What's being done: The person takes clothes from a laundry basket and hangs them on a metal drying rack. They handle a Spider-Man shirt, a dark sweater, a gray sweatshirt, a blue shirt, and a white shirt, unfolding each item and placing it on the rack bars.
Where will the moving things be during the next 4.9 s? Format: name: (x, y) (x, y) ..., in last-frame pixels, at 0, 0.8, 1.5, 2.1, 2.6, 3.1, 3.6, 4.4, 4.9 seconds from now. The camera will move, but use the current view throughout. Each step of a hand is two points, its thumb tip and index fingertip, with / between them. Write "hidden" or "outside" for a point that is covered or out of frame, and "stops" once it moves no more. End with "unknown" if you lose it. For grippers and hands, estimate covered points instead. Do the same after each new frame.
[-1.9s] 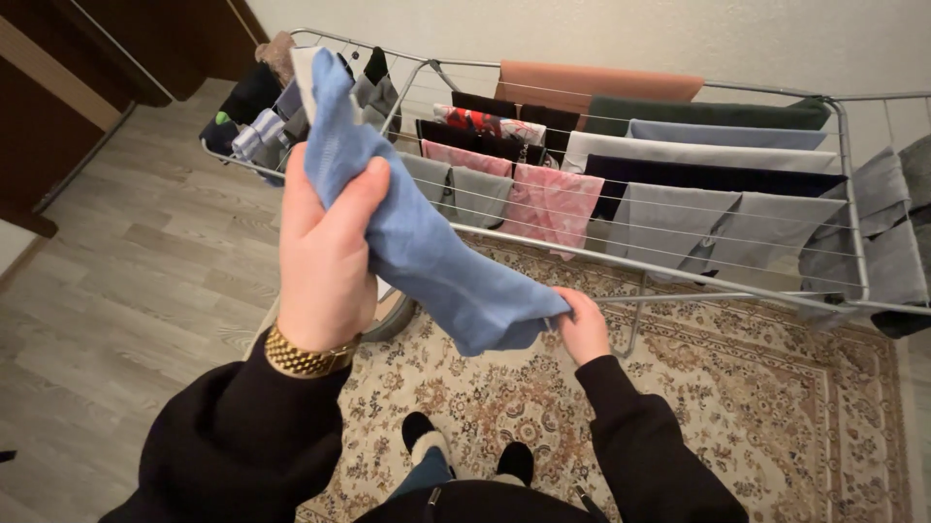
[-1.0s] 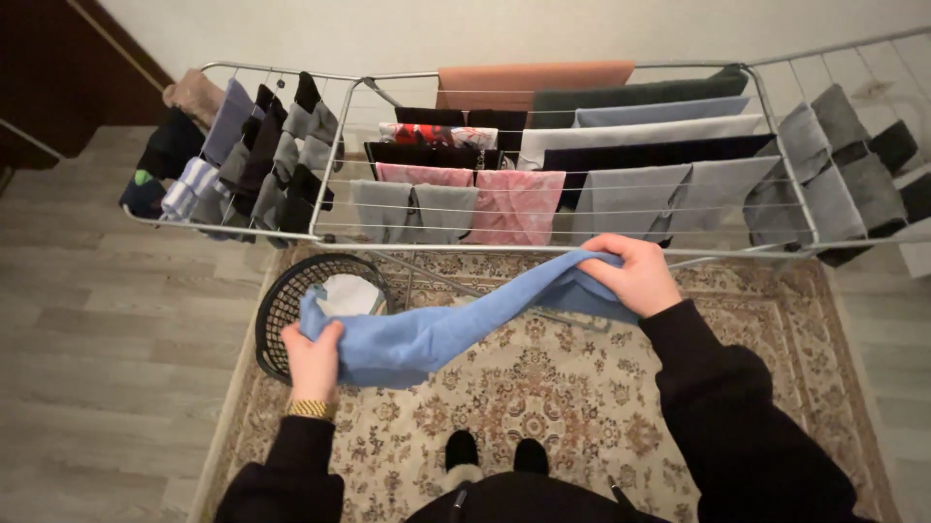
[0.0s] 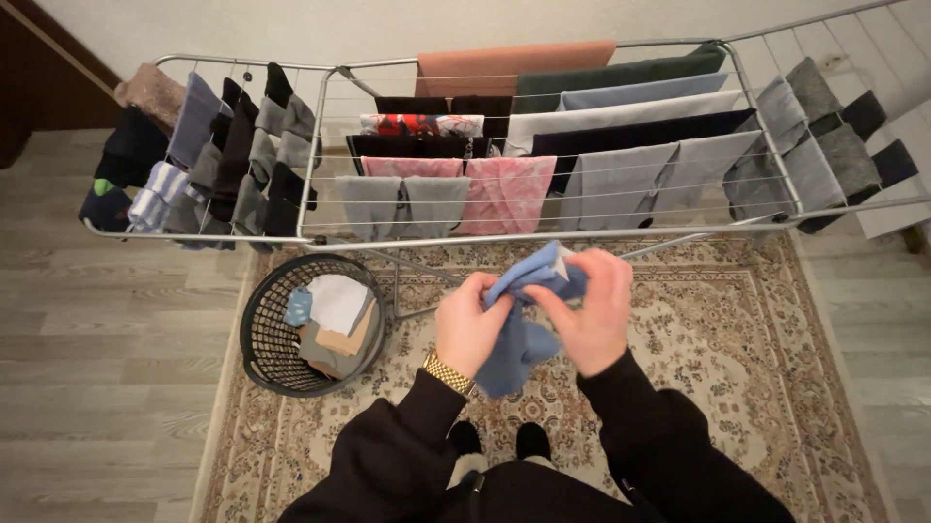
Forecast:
blue long-sleeved shirt: (519, 312) (507, 288) (515, 298) (499, 291) (504, 286) (525, 273) (545, 308) (583, 179) (575, 223)
left hand: (511, 300)/(502, 290) (513, 316)/(507, 331) (454, 268)/(468, 262) (351, 250)/(352, 246) (359, 253)/(365, 246) (368, 281)/(381, 258) (415, 320)/(423, 298) (495, 146)/(505, 124) (495, 194)/(494, 178)
right hand: (528, 287)/(570, 258) (506, 303)/(516, 303) (590, 258)/(576, 258) (664, 247)/(659, 240) (679, 243)/(674, 237) (687, 266)/(682, 257) (662, 322)/(658, 307) (664, 149)/(669, 136) (634, 181)/(638, 167)

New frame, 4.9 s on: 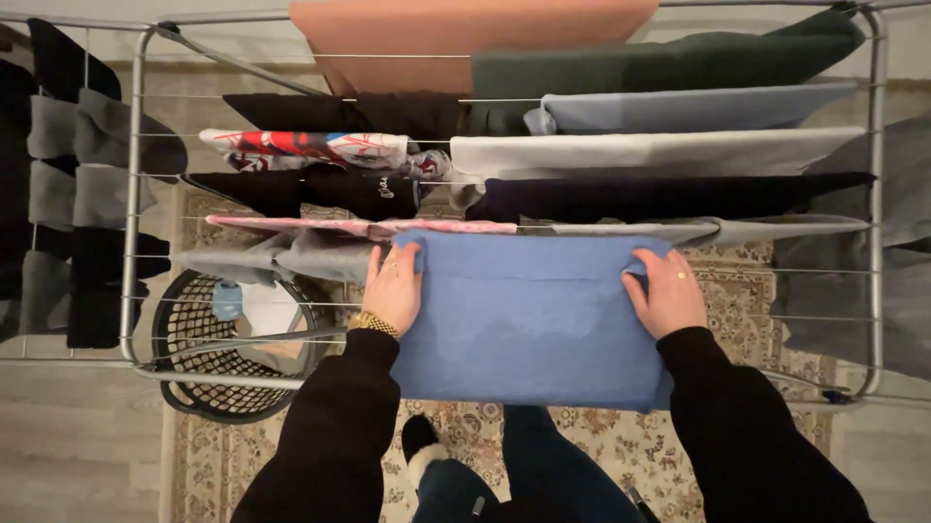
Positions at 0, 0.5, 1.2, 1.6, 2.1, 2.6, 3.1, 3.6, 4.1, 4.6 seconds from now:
blue long-sleeved shirt: (531, 320) (528, 340) (532, 342) (532, 342) (532, 378) (537, 363) (534, 344) (532, 349) (538, 359) (520, 340)
left hand: (417, 275)/(416, 249) (425, 269)/(401, 242) (347, 408)/(345, 431) (413, 431)/(383, 390) (373, 417)/(378, 415) (354, 336)/(357, 343) (386, 298)/(388, 302) (415, 386)/(390, 378) (384, 348)/(392, 337) (378, 368)/(366, 348)
right hand: (625, 279)/(637, 253) (621, 278)/(640, 255) (695, 398)/(693, 418) (655, 423)/(678, 392) (689, 428)/(682, 429) (723, 355)/(713, 337) (686, 308)/(689, 304) (659, 401)/(672, 389) (703, 349)/(690, 329) (677, 386)/(679, 362)

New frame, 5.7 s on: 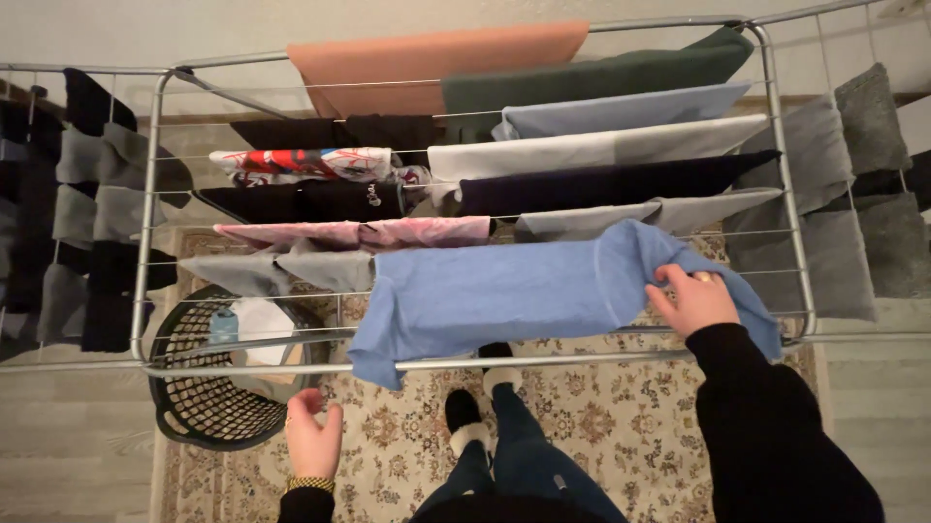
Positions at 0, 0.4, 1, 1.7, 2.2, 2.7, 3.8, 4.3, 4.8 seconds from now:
blue long-sleeved shirt: (524, 295) (510, 290) (503, 287) (506, 287) (499, 277) (506, 280) (521, 242) (517, 241) (511, 253)
left hand: (333, 406)/(318, 395) (380, 401)/(341, 371) (395, 391)/(389, 375) (324, 410)/(317, 415) (408, 319)/(393, 292) (430, 287)/(412, 272) (413, 266)/(402, 254) (402, 260)/(396, 267) (391, 270)/(385, 276)
right hand: (651, 290)/(659, 280) (648, 258)/(654, 272) (647, 254)/(649, 255) (608, 297)/(589, 279) (622, 257)/(617, 254) (606, 274)/(606, 272) (635, 248)/(653, 250) (642, 237)/(644, 243) (622, 229)/(625, 236)

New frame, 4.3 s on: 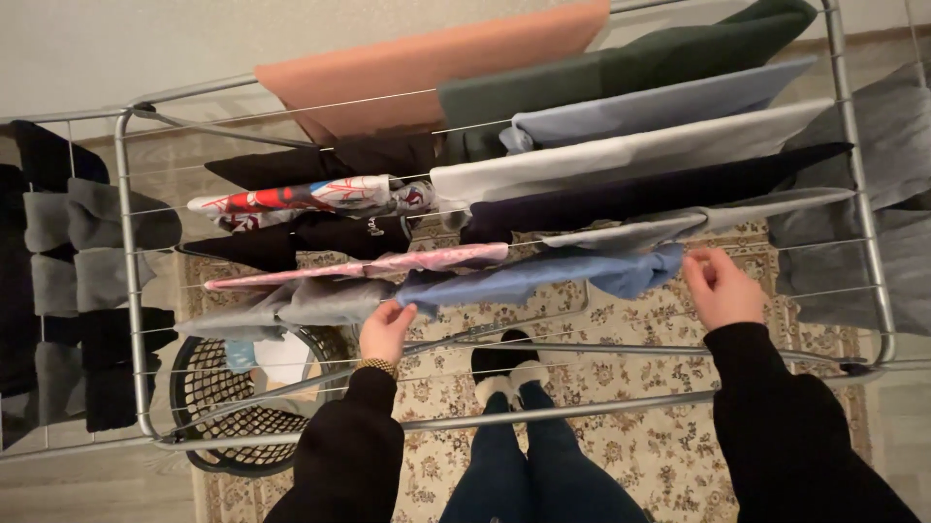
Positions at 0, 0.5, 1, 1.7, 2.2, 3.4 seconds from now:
blue long-sleeved shirt: (541, 276) (534, 288) (542, 288) (521, 271) (533, 294) (564, 250)
left hand: (414, 306)/(408, 309) (403, 310)/(397, 317) (401, 310)/(402, 314) (404, 310)/(399, 310) (402, 311)/(399, 311) (352, 412)/(355, 400)
right hand: (688, 263)/(689, 266) (662, 252)/(664, 256) (693, 299)/(690, 303) (646, 273)/(655, 271) (678, 305)/(688, 300) (582, 331)/(578, 328)

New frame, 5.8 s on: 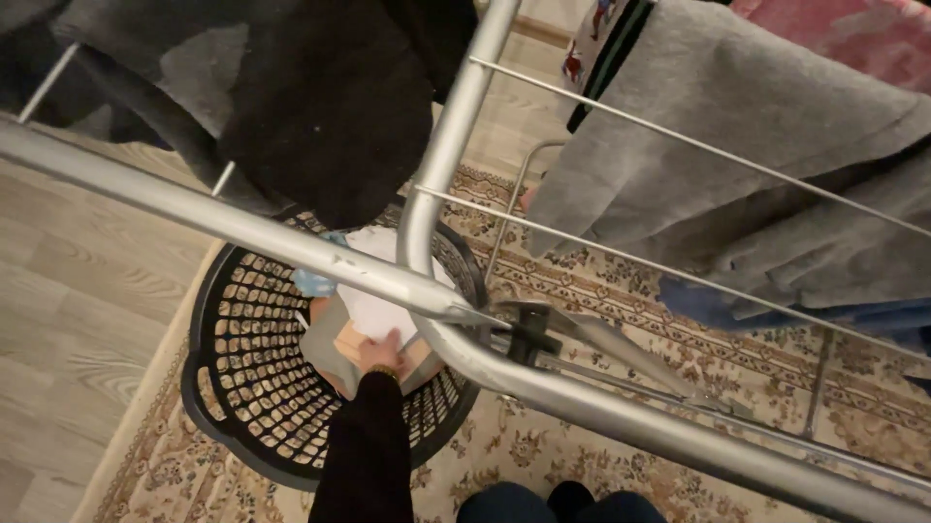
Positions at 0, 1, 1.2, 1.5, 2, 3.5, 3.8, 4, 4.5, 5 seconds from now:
white shirt: (381, 298) (381, 412) outside hidden hidden hidden hidden hidden hidden hidden
left hand: (398, 328)/(374, 339) (302, 391)/(296, 407) outside unknown

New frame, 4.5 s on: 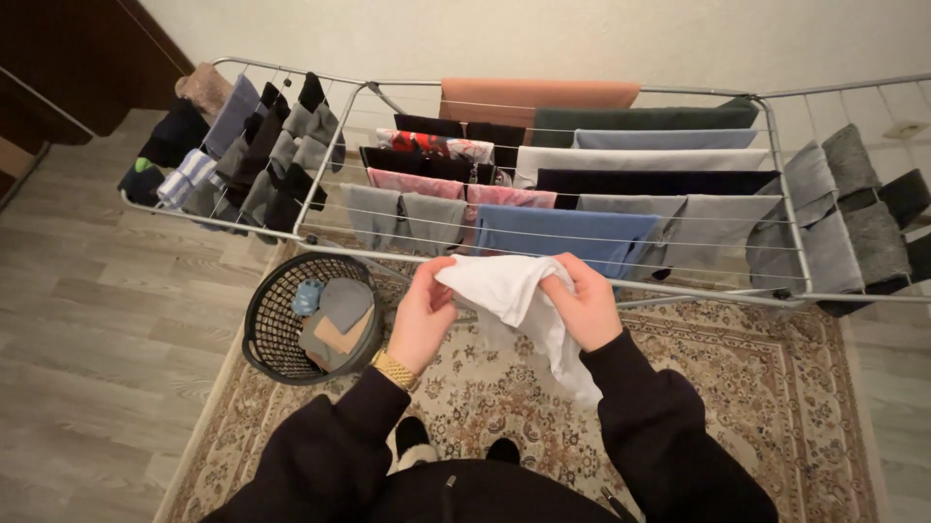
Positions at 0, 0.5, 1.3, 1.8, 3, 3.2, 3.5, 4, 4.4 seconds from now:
white shirt: (521, 302) (530, 326) (466, 299) (490, 310) (435, 273) (432, 265) (417, 298) (400, 283) (436, 209)
left hand: (454, 310)/(454, 258) (512, 290)/(505, 274) (399, 248)/(388, 235) (362, 294)/(369, 278) (314, 263)/(313, 251) (310, 276)/(301, 256) (308, 309)/(303, 293) (302, 273)/(292, 258) (355, 202)/(351, 182)
right hand: (541, 275)/(534, 270) (526, 290)/(529, 289) (604, 312)/(603, 293) (631, 306)/(632, 292) (596, 277)/(599, 265) (573, 287)/(573, 276) (534, 337)/(537, 320) (504, 289)/(511, 280) (517, 221)/(533, 202)

